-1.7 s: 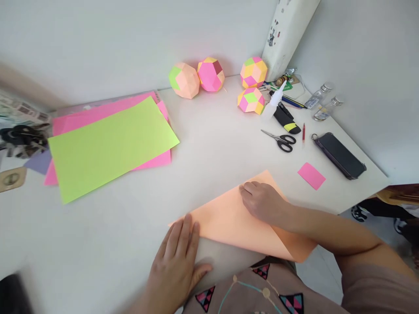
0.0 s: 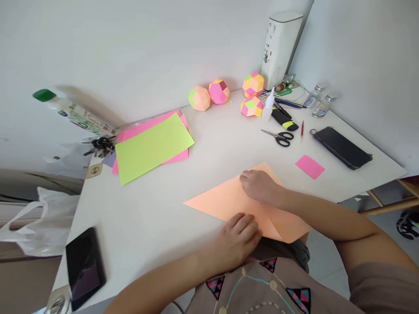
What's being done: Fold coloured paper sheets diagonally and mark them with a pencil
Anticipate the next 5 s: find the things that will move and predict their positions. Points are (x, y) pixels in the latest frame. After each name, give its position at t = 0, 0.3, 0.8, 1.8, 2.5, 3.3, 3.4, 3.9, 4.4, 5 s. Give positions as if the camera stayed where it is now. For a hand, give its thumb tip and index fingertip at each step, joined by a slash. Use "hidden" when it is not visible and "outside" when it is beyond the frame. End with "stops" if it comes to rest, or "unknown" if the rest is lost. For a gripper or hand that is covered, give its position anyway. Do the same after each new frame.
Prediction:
peach paper sheet: (251, 206) (251, 206) (234, 188) (236, 185) (236, 187) (238, 189) (238, 189) (237, 186) (235, 188) (232, 181)
left hand: (260, 263)/(259, 231) (238, 244)/(233, 203) (205, 191)/(198, 174) (237, 229)/(234, 197) (256, 246)/(266, 221) (205, 190)/(188, 176) (203, 190)/(188, 176) (172, 190)/(171, 179) (170, 190)/(172, 179) (178, 186)/(172, 178)
right hand: (251, 183)/(248, 189) (249, 182)/(247, 187) (231, 164)/(231, 168) (232, 166)/(229, 168) (233, 166)/(230, 169) (223, 166)/(222, 167) (212, 180)/(209, 176) (204, 196)/(197, 191) (181, 190)/(180, 184) (229, 221)/(226, 207)

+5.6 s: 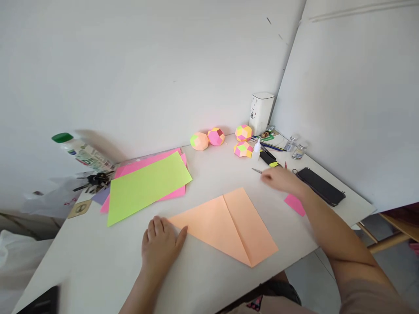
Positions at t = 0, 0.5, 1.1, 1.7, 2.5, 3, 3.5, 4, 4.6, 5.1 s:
peach paper sheet: (228, 227) (230, 226) (233, 229) (230, 228) (221, 225) (220, 228) (218, 230) (232, 230) (229, 223) (227, 224)
red pencil: (286, 165) (285, 164) (283, 163) (226, 190) (230, 211) (210, 238) (231, 248) (243, 210) (234, 193) (232, 192)
left hand: (182, 227)/(162, 219) (218, 221)/(218, 206) (233, 241)/(225, 207) (235, 245)/(227, 206) (198, 227)/(187, 208) (192, 230)/(179, 212) (201, 228)/(200, 206) (231, 228)/(225, 207) (234, 231)/(225, 205) (234, 231)/(224, 205)
right hand: (266, 179)/(268, 180) (277, 171)/(280, 166) (281, 160)/(274, 155) (220, 184)/(222, 190) (228, 212)/(221, 212) (200, 237)/(198, 222) (223, 261)/(218, 238) (228, 207)/(228, 217) (223, 195)/(227, 196) (222, 194)/(226, 196)

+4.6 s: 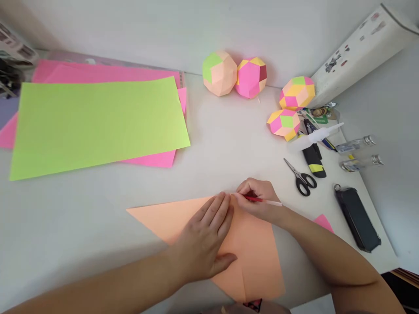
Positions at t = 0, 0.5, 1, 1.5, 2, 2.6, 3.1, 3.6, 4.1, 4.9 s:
peach paper sheet: (232, 240) (230, 241) (230, 240) (230, 239) (224, 230) (215, 208) stops
red pencil: (255, 200) (254, 198) (254, 199) (254, 199) (273, 183) (264, 221) (273, 285) (263, 285) stops
left hand: (237, 253)/(233, 207) (237, 254)/(232, 207) (237, 254)/(232, 206) (237, 253)/(233, 207) (230, 238)/(225, 197) (228, 244)/(221, 205) (232, 262)/(221, 202) (232, 262)/(220, 202) unknown
right hand: (236, 196)/(243, 199) (236, 193)/(242, 199) (236, 194)/(241, 199) (235, 194)/(241, 200) (256, 174)/(261, 179) (241, 216)/(241, 215) (251, 278)/(252, 283) (246, 278)/(246, 284) (246, 278)/(247, 285) (245, 281)/(247, 286)

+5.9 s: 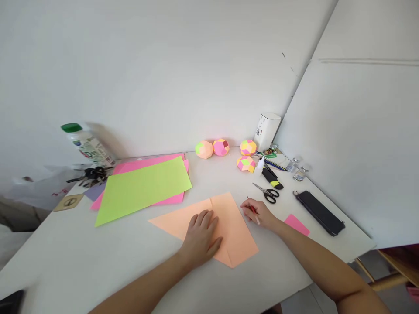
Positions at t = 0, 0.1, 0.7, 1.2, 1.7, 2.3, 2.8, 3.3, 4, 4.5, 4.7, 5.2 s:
peach paper sheet: (217, 227) (218, 227) (217, 228) (220, 241) (223, 250) (215, 248) (211, 247) (209, 246) (209, 245) stops
red pencil: (253, 210) (253, 210) (303, 278) (326, 298) (243, 228) (245, 225) (248, 228) (248, 225) (249, 223) (249, 218) stops
small pink paper rectangle: (297, 225) (297, 225) (294, 241) (300, 267) (234, 219) (234, 230) (235, 235) stops
left hand: (220, 236)/(218, 220) (219, 236)/(218, 220) (218, 236)/(219, 220) (224, 254)/(224, 233) (228, 262)/(225, 236) (230, 241)/(228, 225) stops
right hand: (243, 209)/(243, 210) (243, 209)/(242, 210) (289, 267)/(288, 242) (311, 274)/(298, 275) (234, 224)/(231, 225) (238, 224)/(234, 225) (242, 225)/(238, 226) (243, 224)/(238, 224) (244, 223)/(237, 222) (244, 219)/(237, 217) stops

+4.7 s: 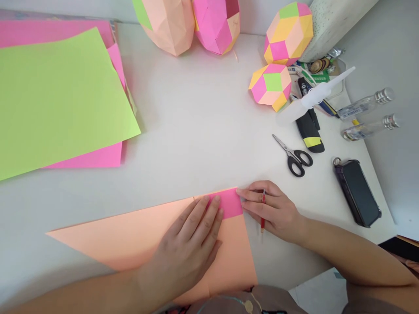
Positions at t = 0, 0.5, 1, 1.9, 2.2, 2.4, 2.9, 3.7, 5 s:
red pencil: (263, 214) (262, 213) (262, 213) (262, 215) (262, 214) (262, 214) (262, 215) (276, 210) (228, 198)
right hand: (252, 206)/(240, 208) (250, 206)/(240, 206) (251, 206)/(240, 206) (248, 207)/(241, 211) (248, 207)/(240, 210) (248, 207)/(240, 209) (249, 207)/(239, 209) (255, 201)/(251, 202) (202, 198)/(214, 202)

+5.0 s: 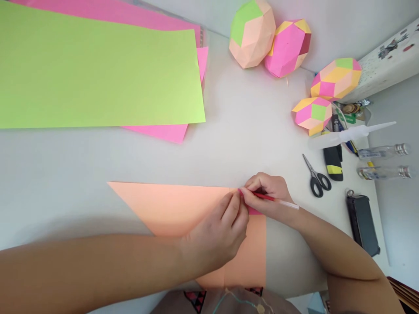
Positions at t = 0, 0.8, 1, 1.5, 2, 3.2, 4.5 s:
peach paper sheet: (209, 225) (210, 225) (210, 225) (219, 213) (223, 205) (231, 182) (231, 180)
red pencil: (267, 198) (267, 197) (267, 197) (314, 180) (290, 246) (289, 229) (288, 217)
small pink paper rectangle: (250, 206) (250, 207) (250, 207) (253, 182) (254, 222) (258, 227) (259, 224)
left hand: (243, 230)/(246, 209) (242, 232)/(245, 211) (243, 231)/(245, 210) (244, 206)/(245, 188) (234, 181)/(238, 177) (235, 231)/(249, 233) (236, 235)/(253, 238)
right hand: (243, 192)/(251, 198) (242, 192)/(250, 198) (242, 193)/(251, 198) (298, 163)/(284, 162) (274, 230)/(259, 233) (266, 222)/(260, 223) (266, 222)/(269, 201)

